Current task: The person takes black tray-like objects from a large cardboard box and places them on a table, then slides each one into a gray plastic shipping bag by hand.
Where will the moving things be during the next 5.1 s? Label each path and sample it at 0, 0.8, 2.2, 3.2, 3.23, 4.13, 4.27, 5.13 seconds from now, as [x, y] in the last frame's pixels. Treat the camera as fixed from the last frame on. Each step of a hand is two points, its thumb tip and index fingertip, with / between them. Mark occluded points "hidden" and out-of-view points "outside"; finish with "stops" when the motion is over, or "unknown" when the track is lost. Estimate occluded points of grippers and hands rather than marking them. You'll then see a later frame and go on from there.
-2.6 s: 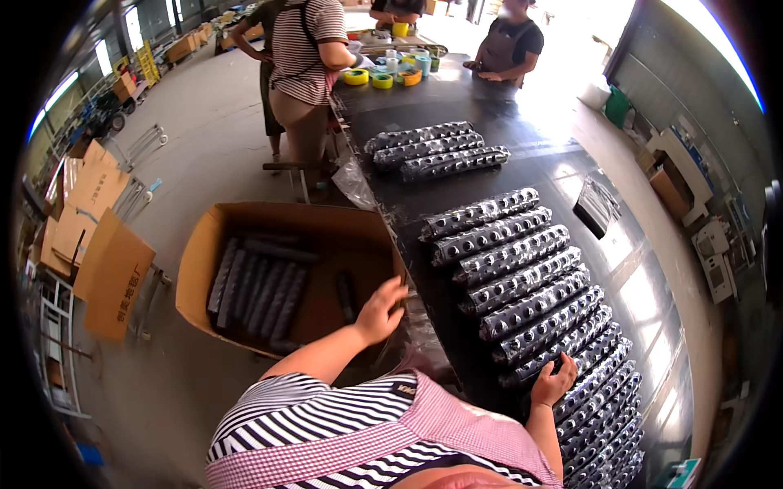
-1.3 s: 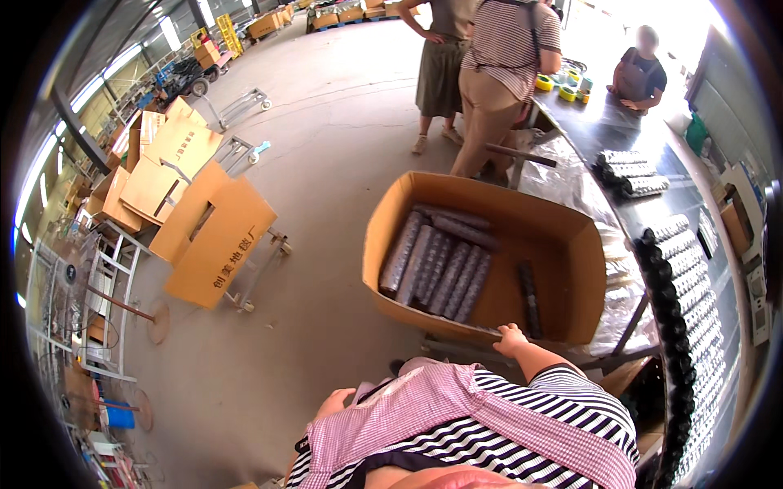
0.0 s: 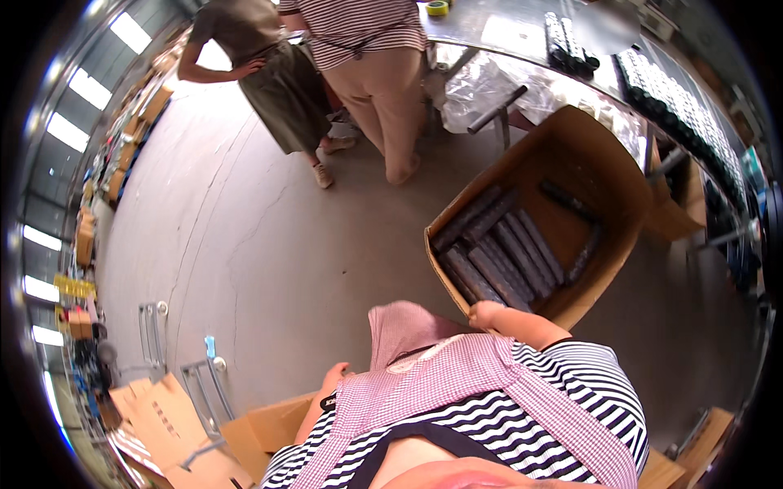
large cardboard box: [542, 222] [551, 191] [641, 296] [627, 313] [625, 312] [580, 293] [580, 293] [610, 313]
metal cart with T-handle: [499, 112] [508, 106] [605, 239] [656, 213] [657, 213] [640, 188] [642, 190] [650, 207]
gray wrapped studded roll: [466, 289] [466, 289] [466, 289] [466, 289] [466, 289] [525, 353] [535, 351] [564, 357]
left hand: [352, 375]/[347, 364] [304, 290]/[300, 283] [482, 81]/[488, 76] [631, 190]/[633, 186] [638, 198]/[637, 187] [648, 197]/[659, 179] [648, 199]/[659, 181] [651, 209]/[665, 194]
right hand: [472, 325]/[470, 318] [468, 140]/[468, 136] [588, 254]/[599, 262] [621, 224]/[628, 232] [620, 221]/[627, 230] [531, 357]/[524, 346] [539, 361]/[532, 347] [562, 360]/[553, 350]

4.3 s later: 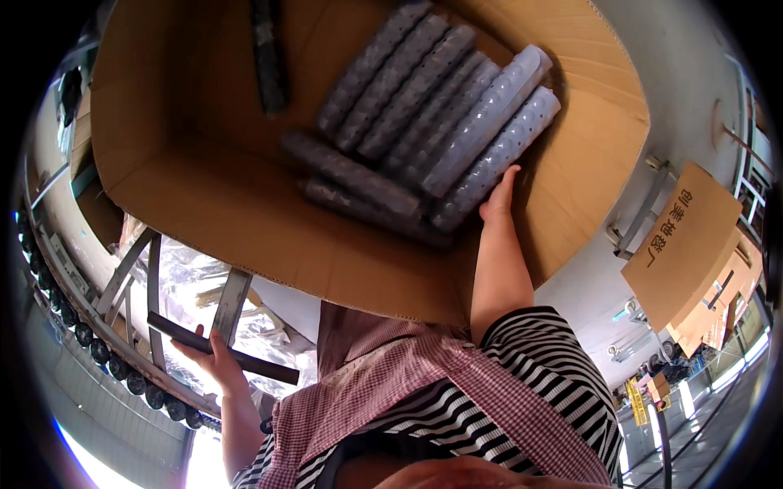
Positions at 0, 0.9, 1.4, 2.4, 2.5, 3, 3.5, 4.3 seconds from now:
large cardboard box: [367, 149] [347, 107] [283, 49] [167, 455] stops
metal cart with T-handle: [223, 347] [226, 329] [164, 311] [158, 445] stops
gray wrapped studded roll: [498, 156] [470, 93] [442, 85] hidden hidden hidden hidden hidden
black wrapped studded roll: [259, 443] [259, 443] [259, 443] [259, 443] [259, 443] [261, 444] [271, 437] [274, 436]
black wrapped studded roll: [223, 429] [223, 429] [223, 429] [223, 429] [223, 429] [223, 435] [214, 427] [206, 426]
left hand: [209, 331]/[176, 337] [204, 312]/[163, 317] [180, 245]/[139, 258] [298, 435]/[290, 435] [290, 444]/[284, 446] [286, 438]/[280, 441] [307, 440]/[297, 438] [309, 441]/[299, 439]
right hand: [520, 164]/[493, 159] [470, 84]/[457, 92] [372, 127]/[373, 108] [156, 299]/[128, 282] [188, 374]/[166, 369] [241, 423]/[218, 420] [214, 410]/[204, 409] [215, 410]/[194, 396]

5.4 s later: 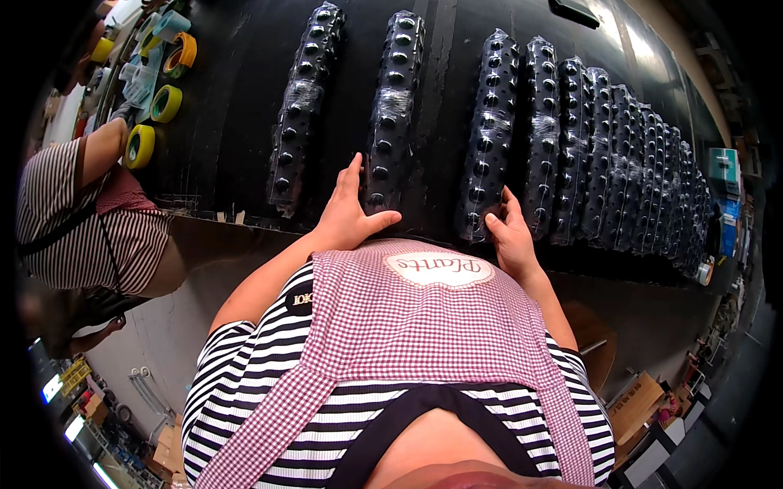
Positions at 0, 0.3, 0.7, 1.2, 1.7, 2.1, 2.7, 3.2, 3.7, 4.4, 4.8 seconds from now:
black wrapped studded roll: [302, 106] [302, 106] [302, 106] [302, 106] [302, 106] [334, 93] [427, 112] [434, 112] [440, 88] stops
black wrapped studded roll: [394, 112] [408, 119] [410, 114] [423, 121] [453, 121] [467, 101] stops
black wrapped studded roll: [491, 132] [492, 133] [491, 134] [489, 135] [493, 135] [516, 100] stops
left hand: [395, 220]/[358, 157] [405, 226]/[376, 155] [383, 222]/[381, 167] [394, 234]/[376, 163] [419, 216]/[413, 165] [347, 177]/[304, 123] [351, 186]/[341, 158] [299, 180]/[298, 159] [280, 193]/[279, 179] [284, 201]/[287, 186] [288, 204]/[287, 185]
right hand: [487, 214]/[497, 185] [488, 217]/[497, 191] [486, 217]/[494, 188] [485, 217]/[491, 187] [491, 224]/[504, 186] [478, 241]/[484, 185] [507, 223]/[517, 187] [432, 206]/[437, 166] [425, 196]/[423, 153] [427, 202]/[426, 160] [428, 202]/[426, 161]

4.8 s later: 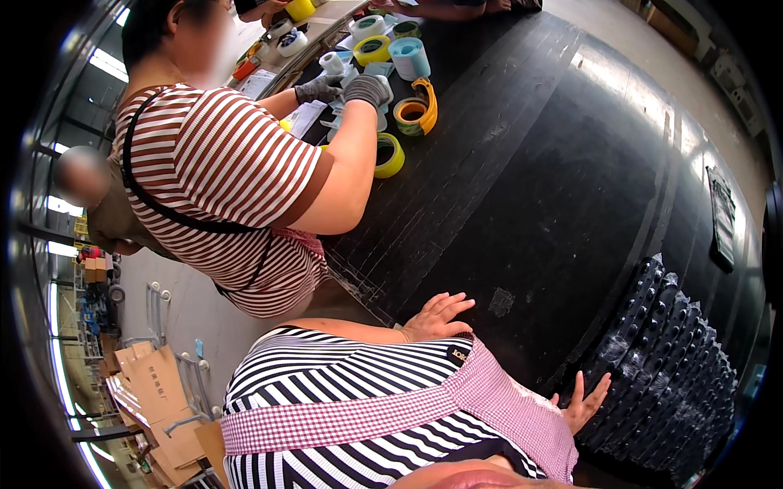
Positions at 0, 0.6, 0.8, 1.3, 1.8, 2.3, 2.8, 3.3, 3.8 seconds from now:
left hand: [461, 346]/[470, 329] [461, 349]/[469, 329] [461, 350]/[468, 329] [458, 352]/[469, 326] [460, 349]/[468, 329] [460, 348]/[471, 330] [463, 342]/[472, 330] [461, 335]/[471, 329] [459, 329]/[465, 315]

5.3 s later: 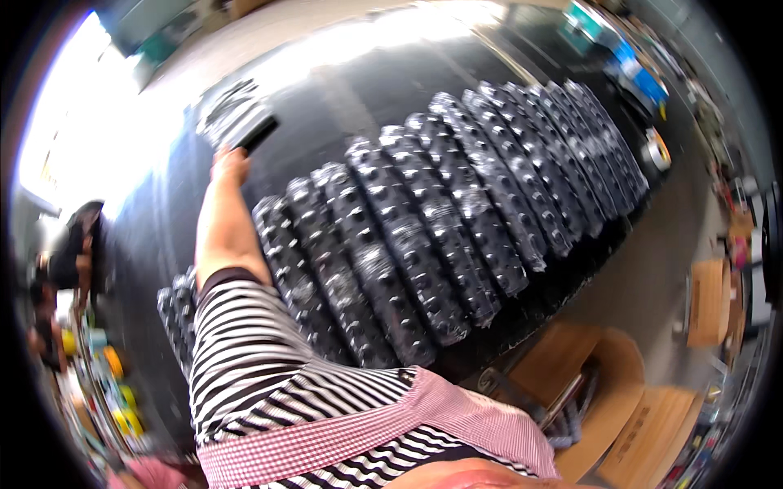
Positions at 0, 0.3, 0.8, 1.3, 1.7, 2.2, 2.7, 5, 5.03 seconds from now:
large cardboard box: [577, 394] [574, 389] [607, 398] [634, 415] [638, 406] [671, 378] [733, 292] hidden hidden
metal cart with T-handle: [557, 403] [553, 405] [579, 395] [617, 389] [634, 388] [647, 385] hidden hidden hidden
stack of gray plastic bags: [239, 119] [217, 128] [227, 129] [320, 58] [510, 61] [604, 50] [627, 119] [652, 128] [651, 128]
tape roll in orange dispenser: [657, 149] [657, 149] [657, 149] [657, 149] [657, 149] [657, 149] [653, 144] [658, 119] [658, 119]
left hand: [244, 164]/[240, 155] [220, 160]/[218, 153] [214, 121]/[212, 112] [311, 61]/[299, 37] [505, 35]/[501, 19] [609, 65]/[616, 61] [614, 156]/[615, 153] [600, 122]/[585, 113] [599, 122]/[586, 114]
right hand: [528, 421]/[546, 418] [538, 429]/[556, 424] [561, 415]/[576, 410] [605, 403]/[614, 400] [622, 392]/[633, 397] [643, 365]/[652, 372] [649, 155]/[656, 146] [673, 156]/[670, 154] [673, 156]/[670, 154]

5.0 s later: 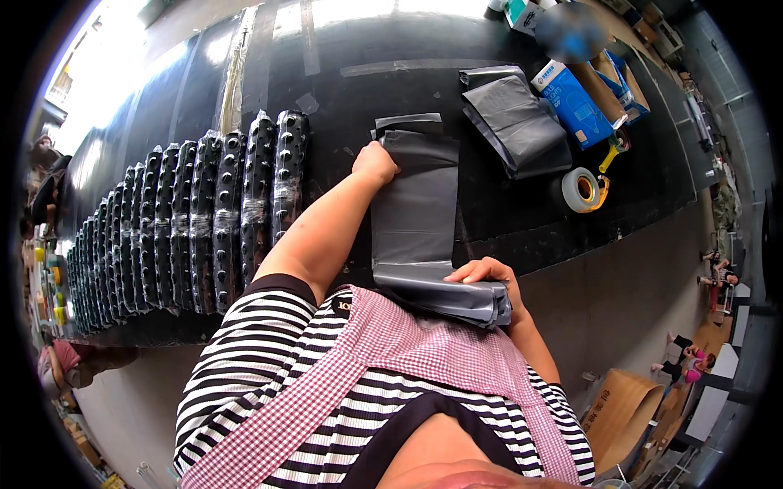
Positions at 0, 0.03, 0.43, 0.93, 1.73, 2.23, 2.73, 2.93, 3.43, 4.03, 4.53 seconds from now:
stack of gray plastic bags: [416, 214] [416, 214] [401, 164] [388, 182] [392, 216] stops
black wrapped studded roll: [289, 175] [289, 175] [289, 175] [295, 200] [473, 280] [445, 305] [415, 242] [418, 239] [414, 210] [407, 168] [411, 188]
gray plastic shipping bag: hidden hidden hidden [400, 176] [405, 172] [407, 159] [400, 116] [405, 120] [414, 203] [407, 176] [410, 195]
left hand: [399, 171]/[377, 153] [398, 171]/[380, 154] [341, 56]/[325, 59] [319, 232]/[291, 187] [387, 261]/[393, 253] [403, 228]/[406, 227] [395, 151]/[395, 150] [397, 158]/[399, 156] [405, 307]/[402, 308] [392, 282]/[378, 267] [443, 297]/[445, 284]
right hand: [470, 291]/[467, 283] [471, 291]/[468, 284] [447, 240]/[442, 228] [416, 270]/[400, 253] [470, 350]/[484, 293] [453, 370]/[476, 327] [426, 277]/[439, 252] [449, 197]/[458, 185] [448, 320]/[437, 317] [440, 290]/[439, 296] [447, 290]/[442, 296]

